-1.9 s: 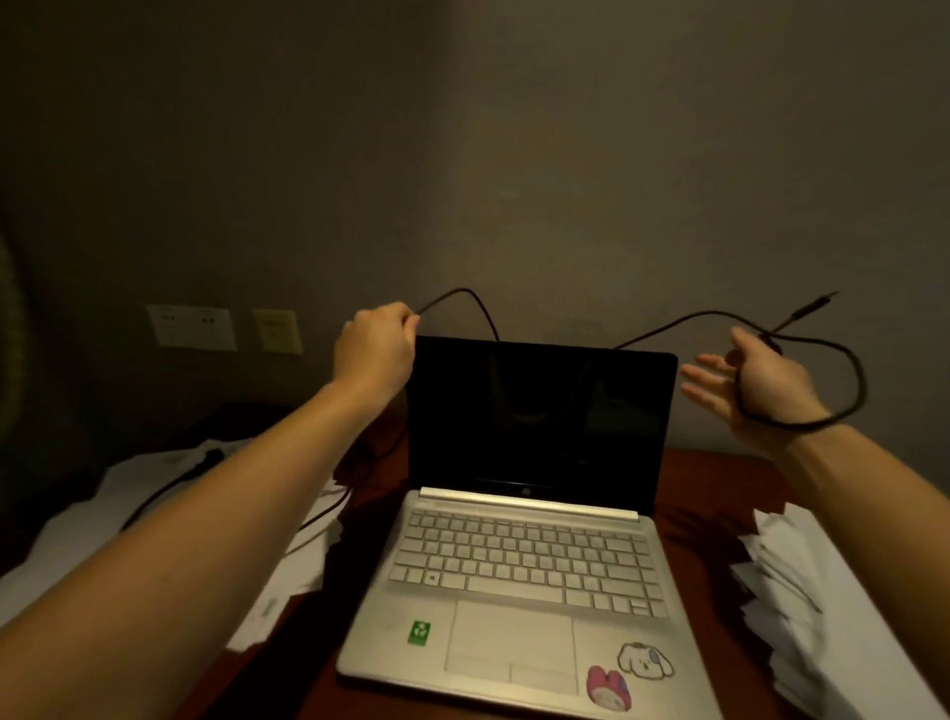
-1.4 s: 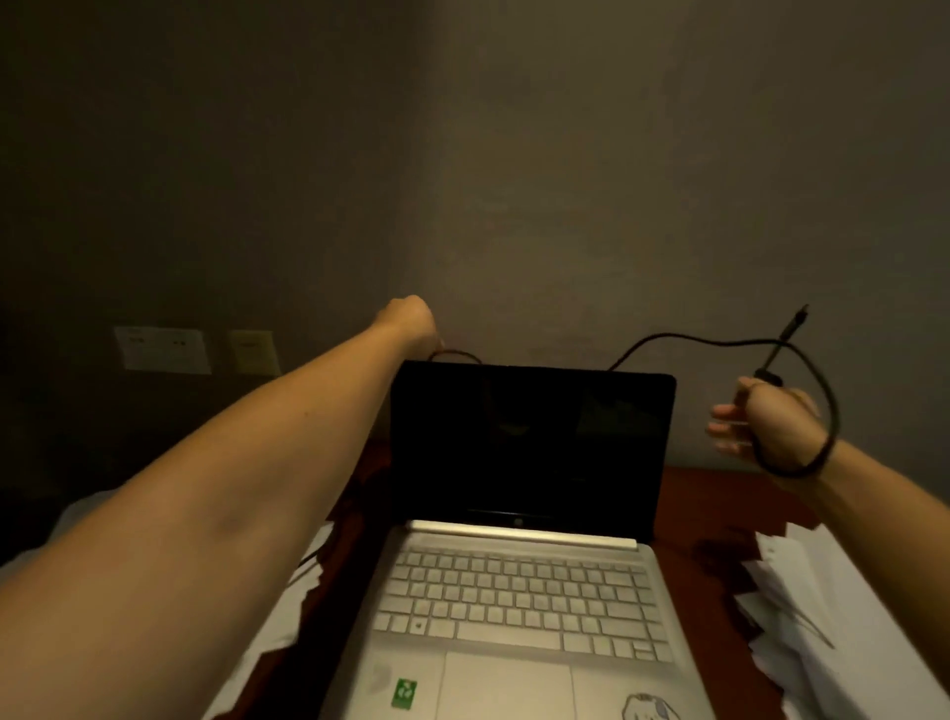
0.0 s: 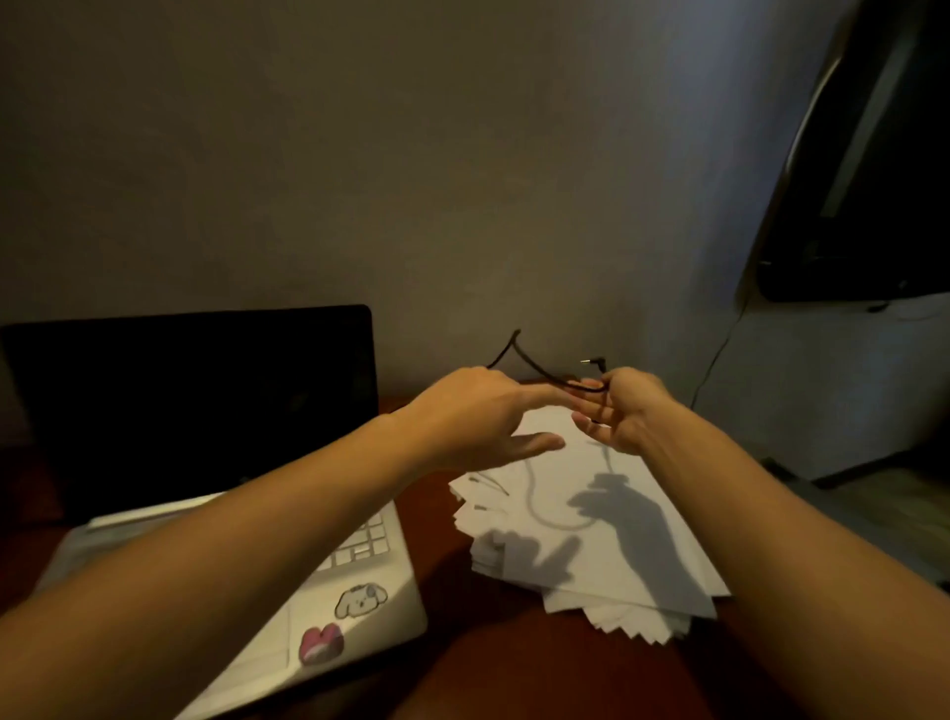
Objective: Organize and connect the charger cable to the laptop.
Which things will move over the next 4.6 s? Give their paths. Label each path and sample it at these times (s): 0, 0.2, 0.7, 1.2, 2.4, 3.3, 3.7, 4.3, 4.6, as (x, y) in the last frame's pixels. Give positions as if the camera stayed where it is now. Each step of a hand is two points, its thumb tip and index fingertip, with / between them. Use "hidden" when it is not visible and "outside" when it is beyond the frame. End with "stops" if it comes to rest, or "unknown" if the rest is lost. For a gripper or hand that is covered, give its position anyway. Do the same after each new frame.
black laptop charger with cable and plug: (557, 380) (544, 373) (528, 367) (535, 422) (475, 417) (428, 410) (420, 407) (416, 410) outside
left hand: (563, 434)/(578, 393) (551, 405)/(525, 398) (530, 329)/(535, 350) (493, 480)/(512, 462) (454, 465)/(442, 468) (405, 527)/(379, 474) (408, 532)/(381, 472) (396, 534)/(376, 469) (392, 538)/(372, 471)
right hand: (605, 390)/(577, 386) (571, 400)/(551, 411) (528, 415)/(528, 404) (528, 388)/(511, 407) (449, 456)/(442, 474) (408, 463)/(412, 458) (403, 460)/(406, 458) (384, 466)/(401, 469) (385, 478)/(401, 469)

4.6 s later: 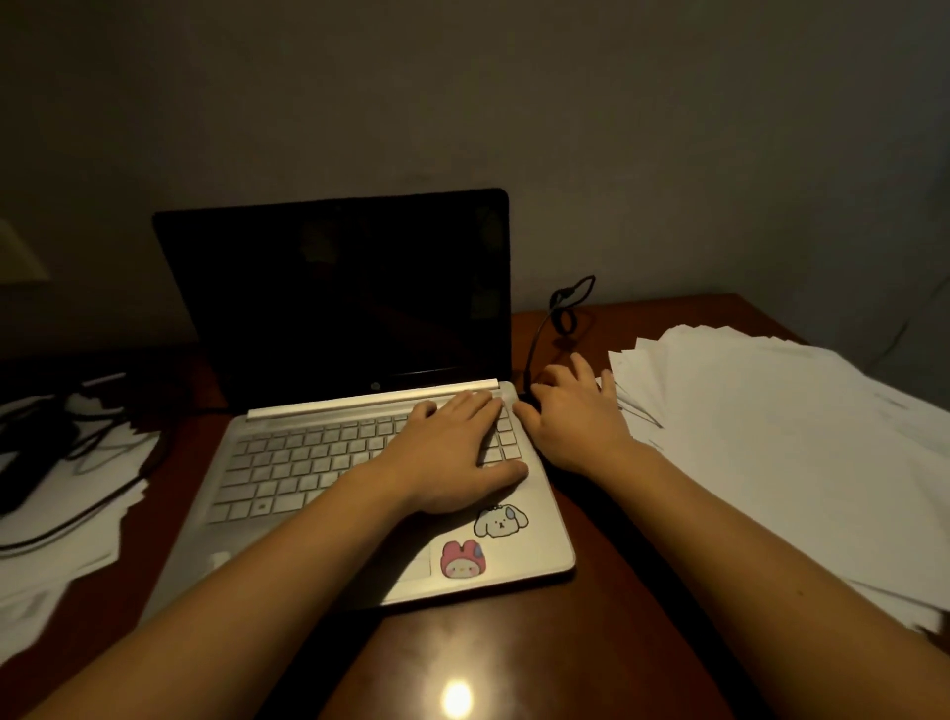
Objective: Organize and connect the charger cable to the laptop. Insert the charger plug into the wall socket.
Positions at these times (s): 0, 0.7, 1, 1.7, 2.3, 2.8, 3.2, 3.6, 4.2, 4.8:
black laptop charger with cable and plug: (543, 327) (543, 327) (543, 327) (159, 423) outside outside outside outside outside outside
left hand: (528, 460)/(504, 388) (43, 563)/(64, 493) outside outside outside outside outside outside outside outside
right hand: (517, 397)/(531, 389) (127, 524)/(160, 532) outside/(0, 501) (27, 444)/(38, 400) outside outside outside outside outside outside

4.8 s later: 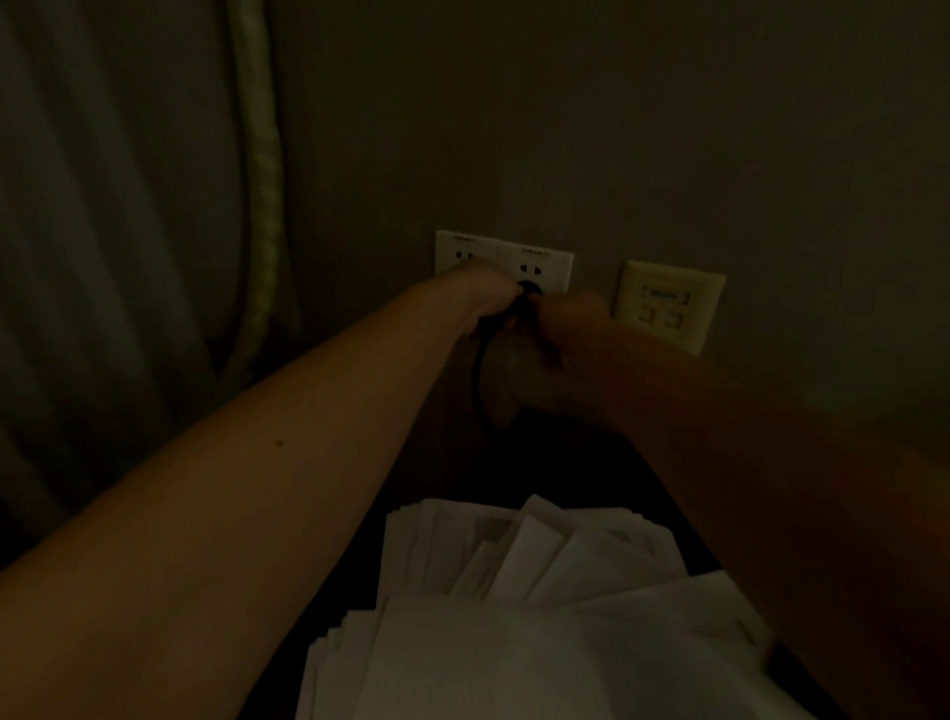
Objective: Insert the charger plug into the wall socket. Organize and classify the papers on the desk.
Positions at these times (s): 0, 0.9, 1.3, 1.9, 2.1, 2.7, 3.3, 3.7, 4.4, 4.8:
black laptop charger with cable and plug: (520, 304) (927, 693) stops
stack of blank white sheets: (549, 661) (549, 661) outside hidden hidden hidden hidden hidden hidden hidden
left hand: (516, 290)/(515, 305) outside outside unknown
right hand: (527, 307)/(529, 319) outside outside unknown

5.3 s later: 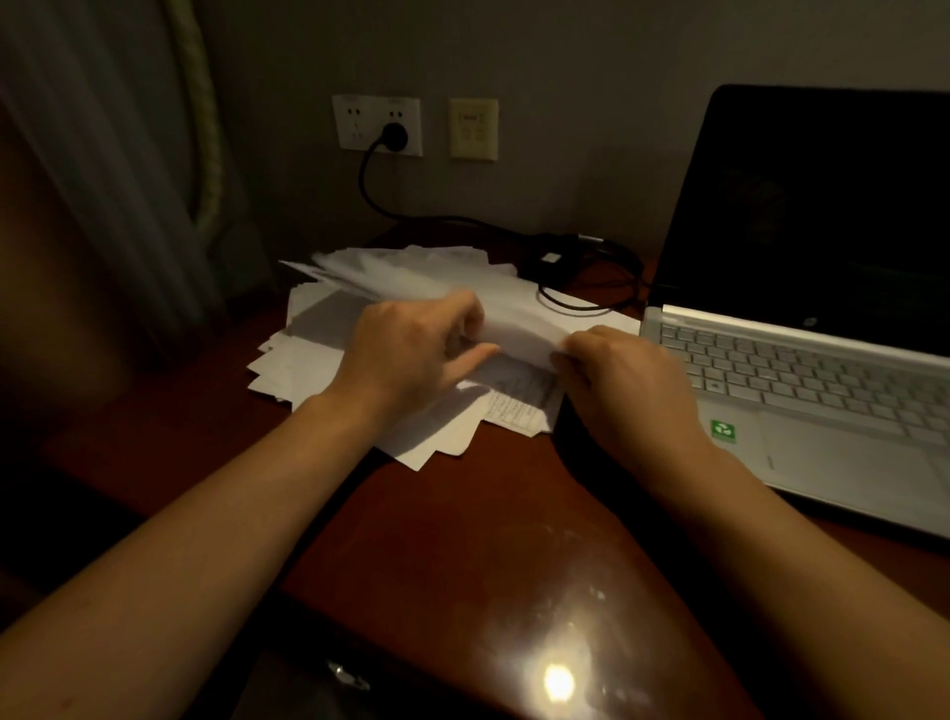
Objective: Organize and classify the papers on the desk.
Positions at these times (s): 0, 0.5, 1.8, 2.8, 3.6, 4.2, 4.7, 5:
stack of blank white sheets: (468, 304) (463, 300) (655, 127) (755, 315) (808, 192) outside outside outside
left hand: (496, 344)/(470, 337) (484, 359)/(484, 355) (533, 244)/(543, 275) (627, 354)/(624, 304) (604, 257)/(611, 223) (761, 352)/(761, 409) (853, 424)/(822, 449) (843, 423)/(810, 437)
right hand: (557, 349)/(567, 362) (572, 338)/(571, 341) (742, 235)/(719, 219) (794, 350)/(815, 313) (824, 315)/(871, 261) outside outside outside

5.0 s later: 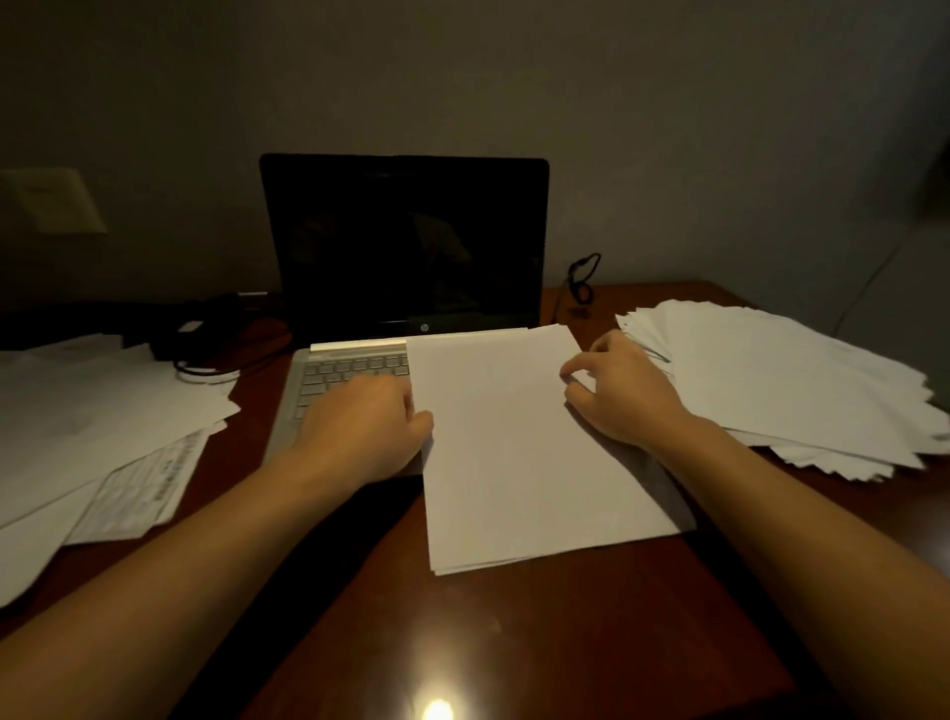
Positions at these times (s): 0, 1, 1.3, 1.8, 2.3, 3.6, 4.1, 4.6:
stack of blank white sheets: (527, 442) (409, 437) stops
stack of printed documents: (82, 423) outside outside outside outside outside outside outside
left hand: (424, 405)/(404, 425) (33, 568)/(62, 501) (55, 494)/(71, 479) (85, 496)/(83, 438) (30, 531)/(82, 463) (41, 522)/(67, 501) outside (66, 547)/(95, 510)
right hand: (561, 377)/(561, 367) (110, 529)/(108, 463) (131, 497)/(102, 442) (130, 493)/(117, 440) (144, 508)/(110, 448) (133, 475)/(143, 457) (135, 531)/(165, 523) (114, 545)/(125, 529)

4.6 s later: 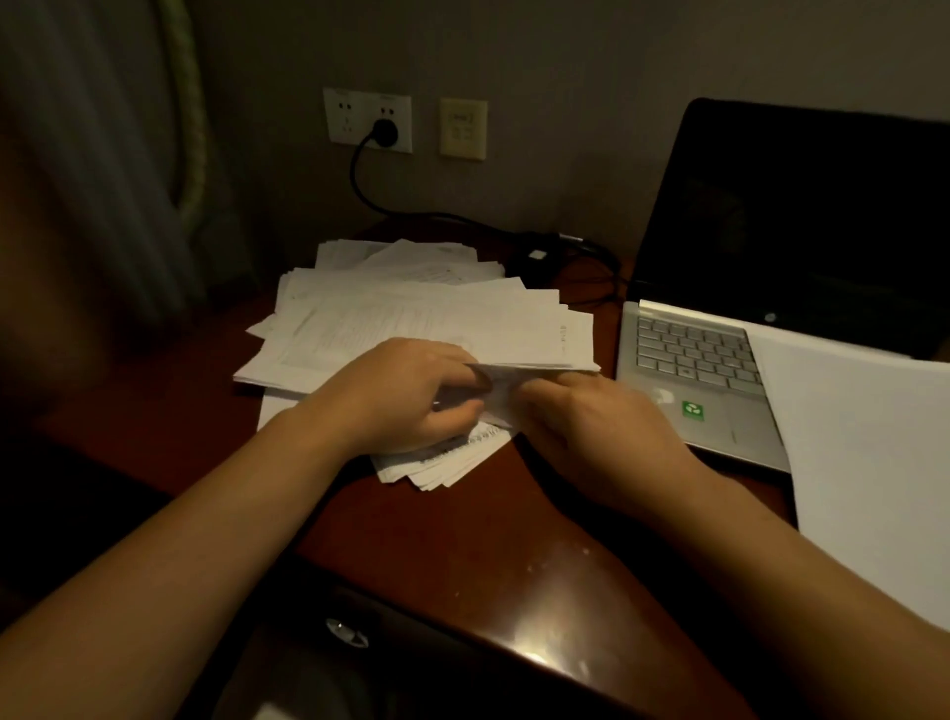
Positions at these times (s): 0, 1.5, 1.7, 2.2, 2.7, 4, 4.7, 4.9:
stack of printed documents: (416, 327) (373, 326) (378, 324) (392, 326) (401, 316) (586, 354) (616, 239) (623, 207)
left hand: (488, 401)/(491, 381) (448, 340)/(489, 308) (489, 411)/(483, 357) (499, 409)/(484, 378) (475, 350)/(470, 347) (517, 297)/(530, 293) (510, 242)/(485, 185) (503, 226)/(470, 166)
right hand: (517, 415)/(516, 405) (509, 401)/(495, 386) (509, 410)/(493, 370) (503, 420)/(493, 343) (547, 351)/(543, 353) (713, 270)/(706, 241) (702, 268)/(718, 247) (698, 260)/(739, 221)

